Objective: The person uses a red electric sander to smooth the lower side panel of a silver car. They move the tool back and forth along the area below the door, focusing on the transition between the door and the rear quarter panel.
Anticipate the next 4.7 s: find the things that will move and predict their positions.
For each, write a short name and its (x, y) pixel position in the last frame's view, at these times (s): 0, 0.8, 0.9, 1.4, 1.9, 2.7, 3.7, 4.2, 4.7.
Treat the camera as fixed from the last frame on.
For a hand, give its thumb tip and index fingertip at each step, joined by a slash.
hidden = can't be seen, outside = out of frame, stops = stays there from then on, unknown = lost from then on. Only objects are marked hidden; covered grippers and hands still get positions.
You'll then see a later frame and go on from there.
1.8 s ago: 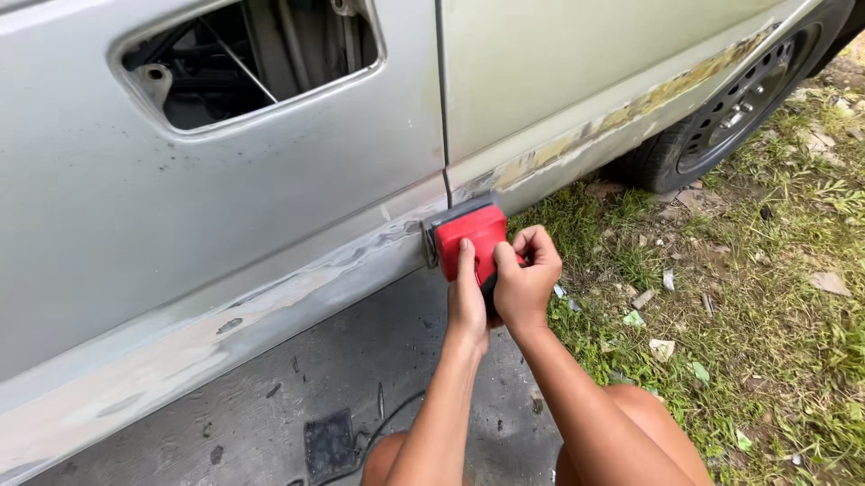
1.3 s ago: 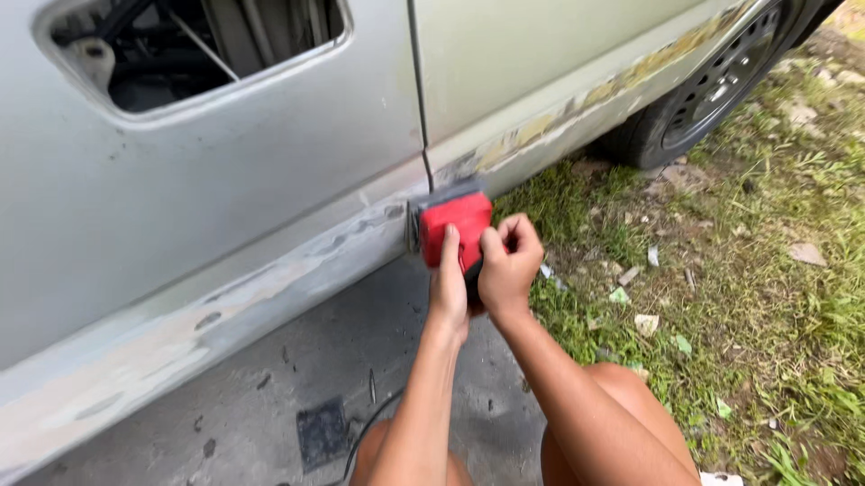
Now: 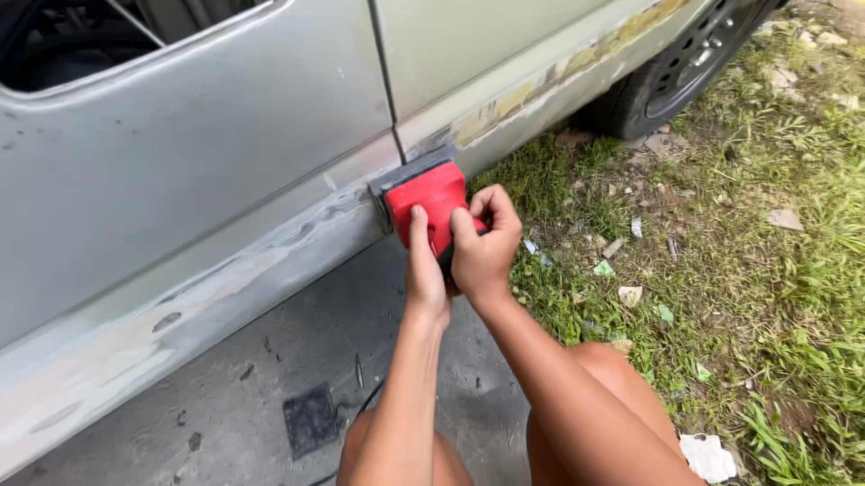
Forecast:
red electric sander: (426, 208) (426, 222) (425, 221) (389, 234) (398, 223) (354, 252) (390, 218) (301, 280) (382, 224)
left hand: (423, 205)/(442, 223) (424, 216)/(438, 235) (424, 220)/(440, 241) (381, 236)/(407, 241) (390, 229)/(424, 230) (358, 253)/(380, 256) (387, 236)/(414, 229) (297, 308)/(336, 301) (395, 257)/(415, 251)
right hand: (465, 224)/(475, 229) (461, 229)/(470, 234) (461, 233)/(472, 237) (421, 254)/(429, 255) (437, 246)/(445, 249) (385, 272)/(396, 279) (433, 248)/(430, 245) (310, 335)/(329, 320) (431, 247)/(419, 252)

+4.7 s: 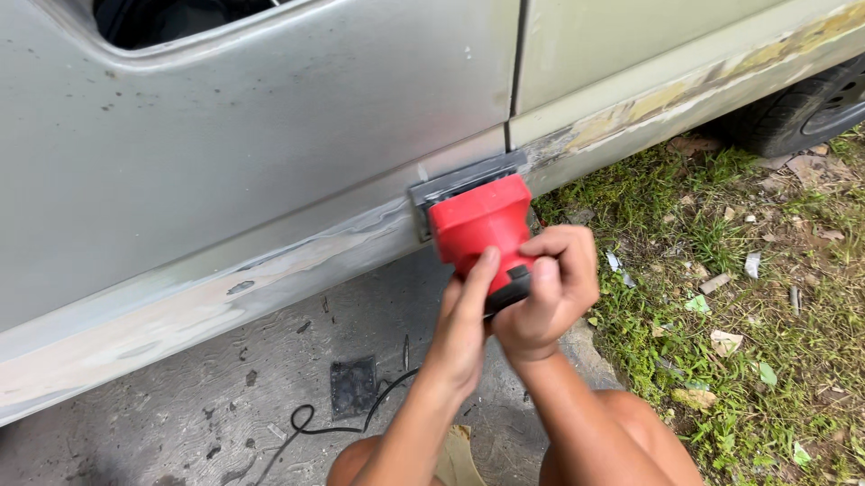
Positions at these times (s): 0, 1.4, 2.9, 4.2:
red electric sander: (481, 224) (485, 226) (457, 238) (486, 224)
left hand: (487, 263)/(507, 256) (488, 256)/(513, 263) (461, 281)/(487, 274) (489, 273)/(506, 260)
right hand: (541, 269)/(519, 266) (539, 253)/(528, 269) (507, 268)/(494, 280) (554, 253)/(536, 262)

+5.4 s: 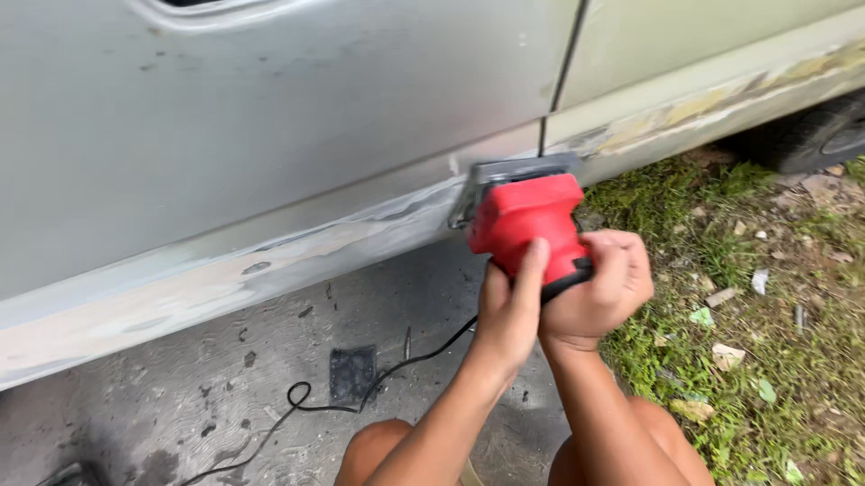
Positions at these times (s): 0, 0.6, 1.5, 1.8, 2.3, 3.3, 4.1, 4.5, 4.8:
red electric sander: (526, 224) (506, 233) (489, 236) (471, 242) (441, 247) (500, 225) (482, 234) (478, 234) (499, 216)
left hand: (549, 249)/(536, 246) (533, 254)/(517, 254) (508, 260)/(499, 260) (468, 258)/(490, 255) (445, 272)/(469, 263) (510, 246)/(531, 256) (489, 252)/(513, 257) (488, 254)/(505, 258) (510, 245)/(522, 249)
right hand: (595, 255)/(574, 264) (575, 260)/(560, 267) (525, 260)/(527, 268) (505, 269)/(498, 279) (466, 282)/(463, 291) (518, 255)/(526, 266) (496, 264)/(508, 278) (501, 264)/(509, 282) (527, 251)/(535, 274)

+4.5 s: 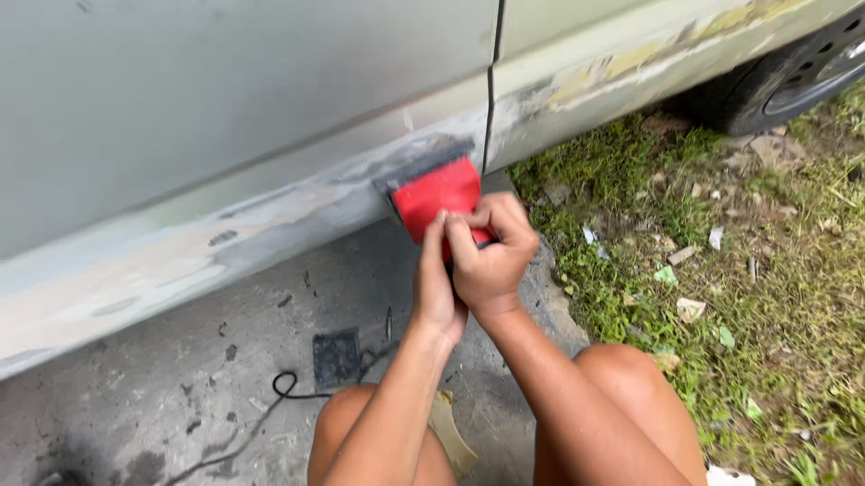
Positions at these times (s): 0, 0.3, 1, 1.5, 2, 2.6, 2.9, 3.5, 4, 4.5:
red electric sander: (437, 197) (454, 178) (431, 195) (388, 232) (354, 238) (320, 251) (355, 236) (443, 197) (438, 206) (441, 213)
left hand: (448, 216)/(467, 222) (466, 205)/(482, 212) (440, 214)/(461, 219) (378, 242)/(401, 252) (339, 253)/(371, 256) (303, 264)/(341, 274) (345, 247)/(376, 256) (453, 180)/(486, 196) (449, 197)/(485, 210) unknown
right hand: (458, 222)/(467, 238) (482, 207)/(490, 228) (443, 224)/(456, 227) (419, 191)/(475, 156) (393, 203)/(447, 163) (403, 188)/(468, 151) (406, 221)/(415, 189) (452, 220)/(482, 208) (459, 202)/(479, 189) (458, 222)/(477, 211)

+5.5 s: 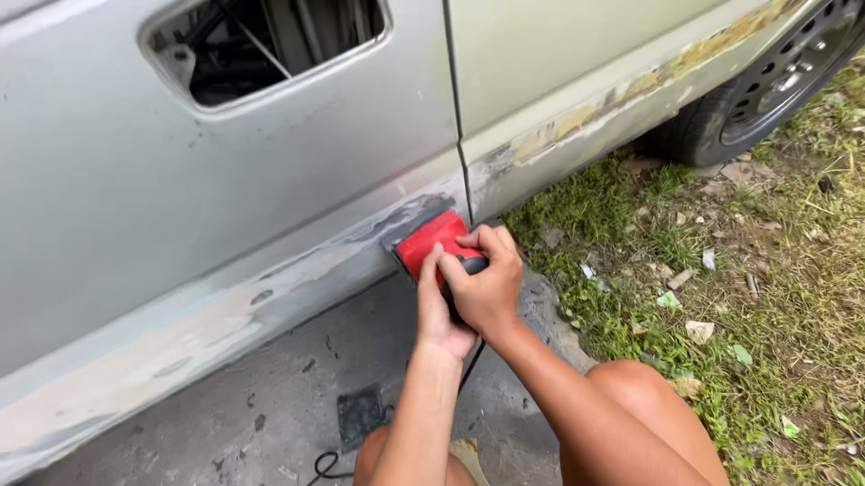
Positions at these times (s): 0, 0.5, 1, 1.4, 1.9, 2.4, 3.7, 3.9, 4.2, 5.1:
red electric sander: (432, 247) (437, 239) (436, 233) (435, 238) (440, 238) (440, 219) (430, 244) (428, 224) (441, 236) (390, 270)
right hand: (445, 255)/(462, 248) (450, 256)/(462, 248) (453, 253)/(463, 243) (451, 251)/(462, 242) (465, 234)/(474, 226) (461, 248)/(472, 239) (446, 252)/(458, 240) (441, 255)/(455, 246) (456, 252)/(470, 247) (408, 299)/(416, 295)

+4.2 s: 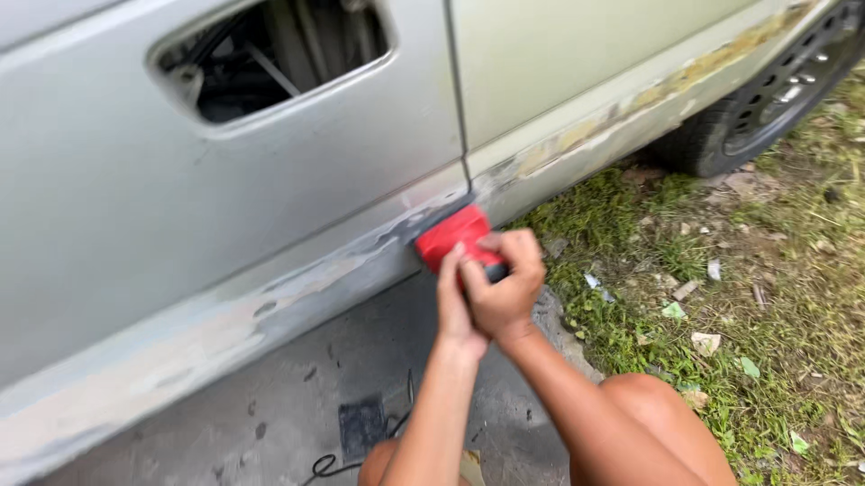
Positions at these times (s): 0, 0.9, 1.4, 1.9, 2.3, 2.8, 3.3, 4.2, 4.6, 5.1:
red electric sander: (453, 240) (401, 274) (401, 272) (404, 273) (415, 271) (414, 268) (425, 256) (425, 253) (421, 278) (415, 262)
left hand: (464, 240)/(487, 246) (411, 279)/(434, 283) (409, 271)/(433, 273) (415, 285)/(436, 284) (423, 268)/(443, 269) (426, 272)/(445, 272) (435, 266)/(452, 268) (433, 260)/(450, 263) (429, 273)/(444, 278) (422, 259)/(443, 266)
right hand: (468, 257)/(483, 252) (419, 303)/(428, 299) (418, 294)/(427, 291) (417, 266)/(425, 262) (432, 288)/(439, 285) (434, 292)/(440, 287) (446, 285)/(453, 281) (448, 281)/(454, 281) (444, 291)/(451, 290) (441, 279)/(448, 279)

